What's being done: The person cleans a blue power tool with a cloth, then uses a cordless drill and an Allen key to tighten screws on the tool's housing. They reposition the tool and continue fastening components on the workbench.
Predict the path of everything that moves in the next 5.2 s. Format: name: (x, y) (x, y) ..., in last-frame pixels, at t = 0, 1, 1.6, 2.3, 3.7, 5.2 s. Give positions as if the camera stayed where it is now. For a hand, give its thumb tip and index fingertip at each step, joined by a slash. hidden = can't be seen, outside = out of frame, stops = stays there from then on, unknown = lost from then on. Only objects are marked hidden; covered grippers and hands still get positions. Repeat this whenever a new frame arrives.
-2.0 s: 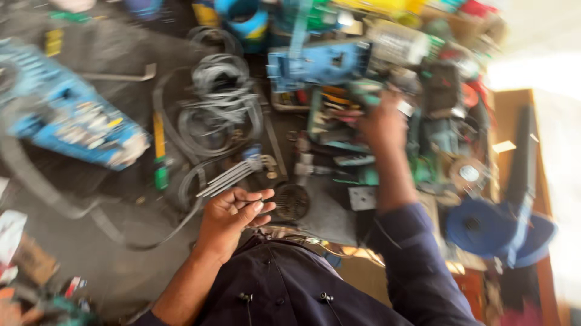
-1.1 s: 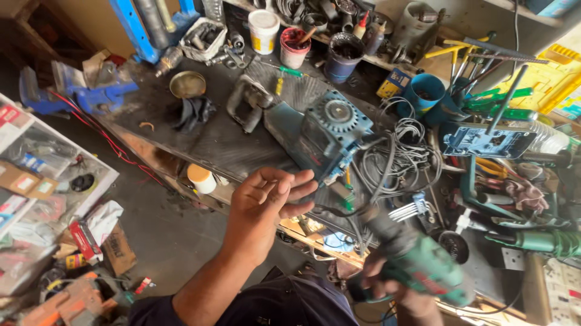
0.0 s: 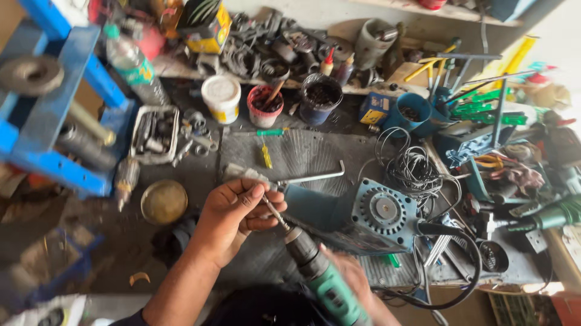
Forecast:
green cordless drill: (327, 283) (302, 276) (311, 253) (279, 212) (239, 57) (221, 27)
small dark screw: (262, 193) (282, 172) (285, 170) (275, 126) outside outside
left hand: (256, 188)/(266, 189) (277, 166)/(287, 172) (279, 160)/(290, 165) (270, 117)/(281, 124) outside (245, 46)/outside
right hand: (319, 287)/(315, 249) (320, 253)/(317, 248) (315, 254)/(327, 231) (280, 229)/(296, 185) (236, 71)/(249, 27) (219, 48)/(240, 4)

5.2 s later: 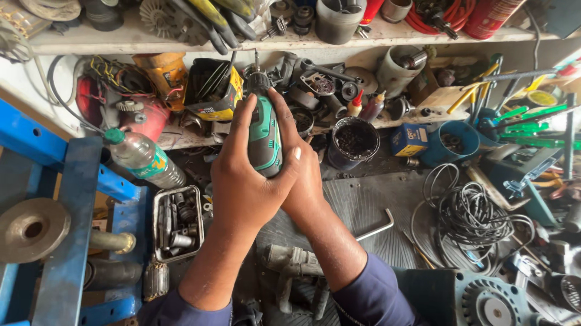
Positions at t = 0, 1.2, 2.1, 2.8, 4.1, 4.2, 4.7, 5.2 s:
green cordless drill: (263, 129) (277, 124) (274, 124) (274, 124) (272, 124) (271, 124) (274, 124) (267, 125)
left hand: (299, 150)/(251, 93) (316, 147)/(258, 83) (305, 146)/(255, 88) (304, 145)/(255, 85) (301, 145)/(254, 85) (300, 146)/(253, 85) (304, 146)/(255, 85) (293, 148)/(251, 87)
right hand: (259, 147)/(278, 90) (276, 151)/(293, 96) (270, 152)/(289, 87) (271, 153)/(288, 89) (270, 152)/(290, 88) (268, 150)/(288, 87) (270, 149)/(287, 87) (267, 153)/(284, 87)

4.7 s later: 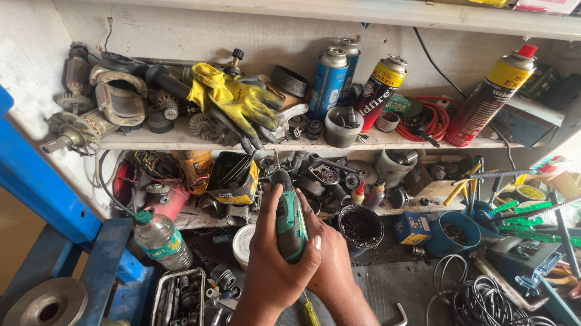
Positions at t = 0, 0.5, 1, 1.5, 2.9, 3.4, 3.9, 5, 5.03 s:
green cordless drill: (289, 219) (283, 220) (283, 220) (284, 219) (281, 216) (277, 211) (278, 215) (271, 213) (270, 213)
left hand: (316, 241)/(276, 187) (307, 244)/(272, 188) (308, 244)/(274, 187) (308, 244)/(287, 195) (307, 238)/(288, 196) (301, 231)/(283, 192) (303, 234)/(285, 194) (293, 237)/(278, 192) (293, 237)/(278, 192)
right hand: (283, 241)/(300, 186) (281, 245)/(298, 186) (280, 244)/(299, 187) (277, 245)/(300, 188) (278, 238)/(297, 184) (279, 232)/(295, 180) (281, 237)/(296, 183) (271, 236)/(292, 183) (272, 235)/(293, 183)

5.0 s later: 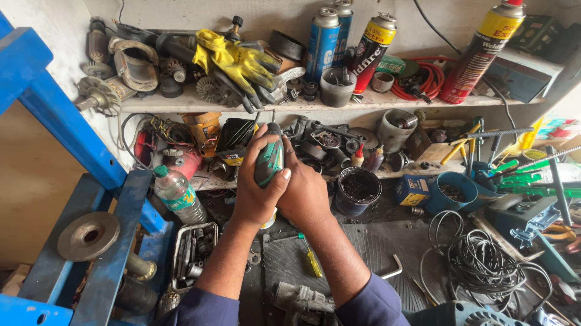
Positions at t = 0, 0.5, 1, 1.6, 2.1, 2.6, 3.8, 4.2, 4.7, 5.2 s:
green cordless drill: (269, 158) (274, 157) (276, 156) (294, 170) outside outside outside outside stops
Allen key set in blue holder: hidden hidden outside outside outside outside outside (478, 284) (320, 191) (274, 130)
left hand: (286, 173)/(274, 138) (295, 172)/(280, 137) (296, 169)/(283, 135) (274, 151)/(258, 125) (276, 101)/(280, 112) (373, 207)/(367, 205) outside outside (309, 202)/(310, 207) (271, 136)/(271, 139)
right hand: (271, 181)/(290, 135) (273, 180)/(292, 134) (274, 178)/(293, 133) (282, 188)/(300, 149) outside outside outside outside outside outside

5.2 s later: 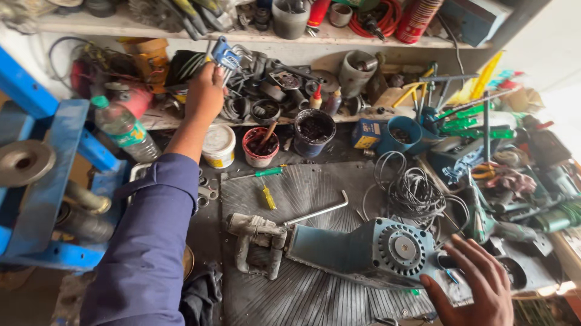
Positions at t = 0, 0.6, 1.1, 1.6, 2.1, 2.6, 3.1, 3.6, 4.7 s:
Allen key set in blue holder: (223, 62) (228, 59) (230, 61) (231, 62) (225, 77) (226, 80) (166, 98) (158, 89) (242, 142)
left hand: (222, 69)/(222, 74) (229, 70)/(227, 68) (222, 45)/(224, 48) (219, 46)/(227, 49) (218, 43)/(230, 57) (222, 42)/(227, 52) (216, 48)/(207, 49) (212, 44)/(206, 55) (279, 107)/(283, 128)
right hand: (423, 278)/(448, 244) (421, 269)/(439, 247) (422, 260)/(437, 242) (420, 262)/(435, 244) (420, 262)/(435, 244) (421, 259)/(436, 243) (422, 263)/(435, 245) (420, 264)/(434, 245) (427, 294)/(444, 266)

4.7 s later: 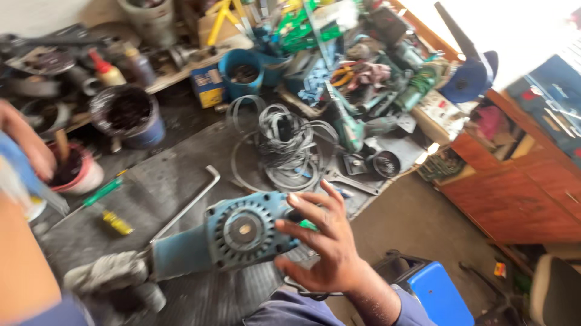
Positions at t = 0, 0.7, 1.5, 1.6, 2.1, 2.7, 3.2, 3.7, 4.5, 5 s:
green cordless drill: (350, 125) (348, 126) (380, 107) (344, 152) outside outside outside outside outside outside
Allen key set in blue holder: (23, 172) (93, 210) (160, 246) stops
left hand: (17, 109)/(50, 134) (190, 214)/(189, 212) (96, 224)/(101, 215) (45, 228)/(38, 210) outside outside outside outside outside outside
right hand: (283, 258)/(283, 227) (367, 136)/(348, 115) (374, 157)/(365, 104) (334, 200)/(326, 142) outside outside outside outside outside outside

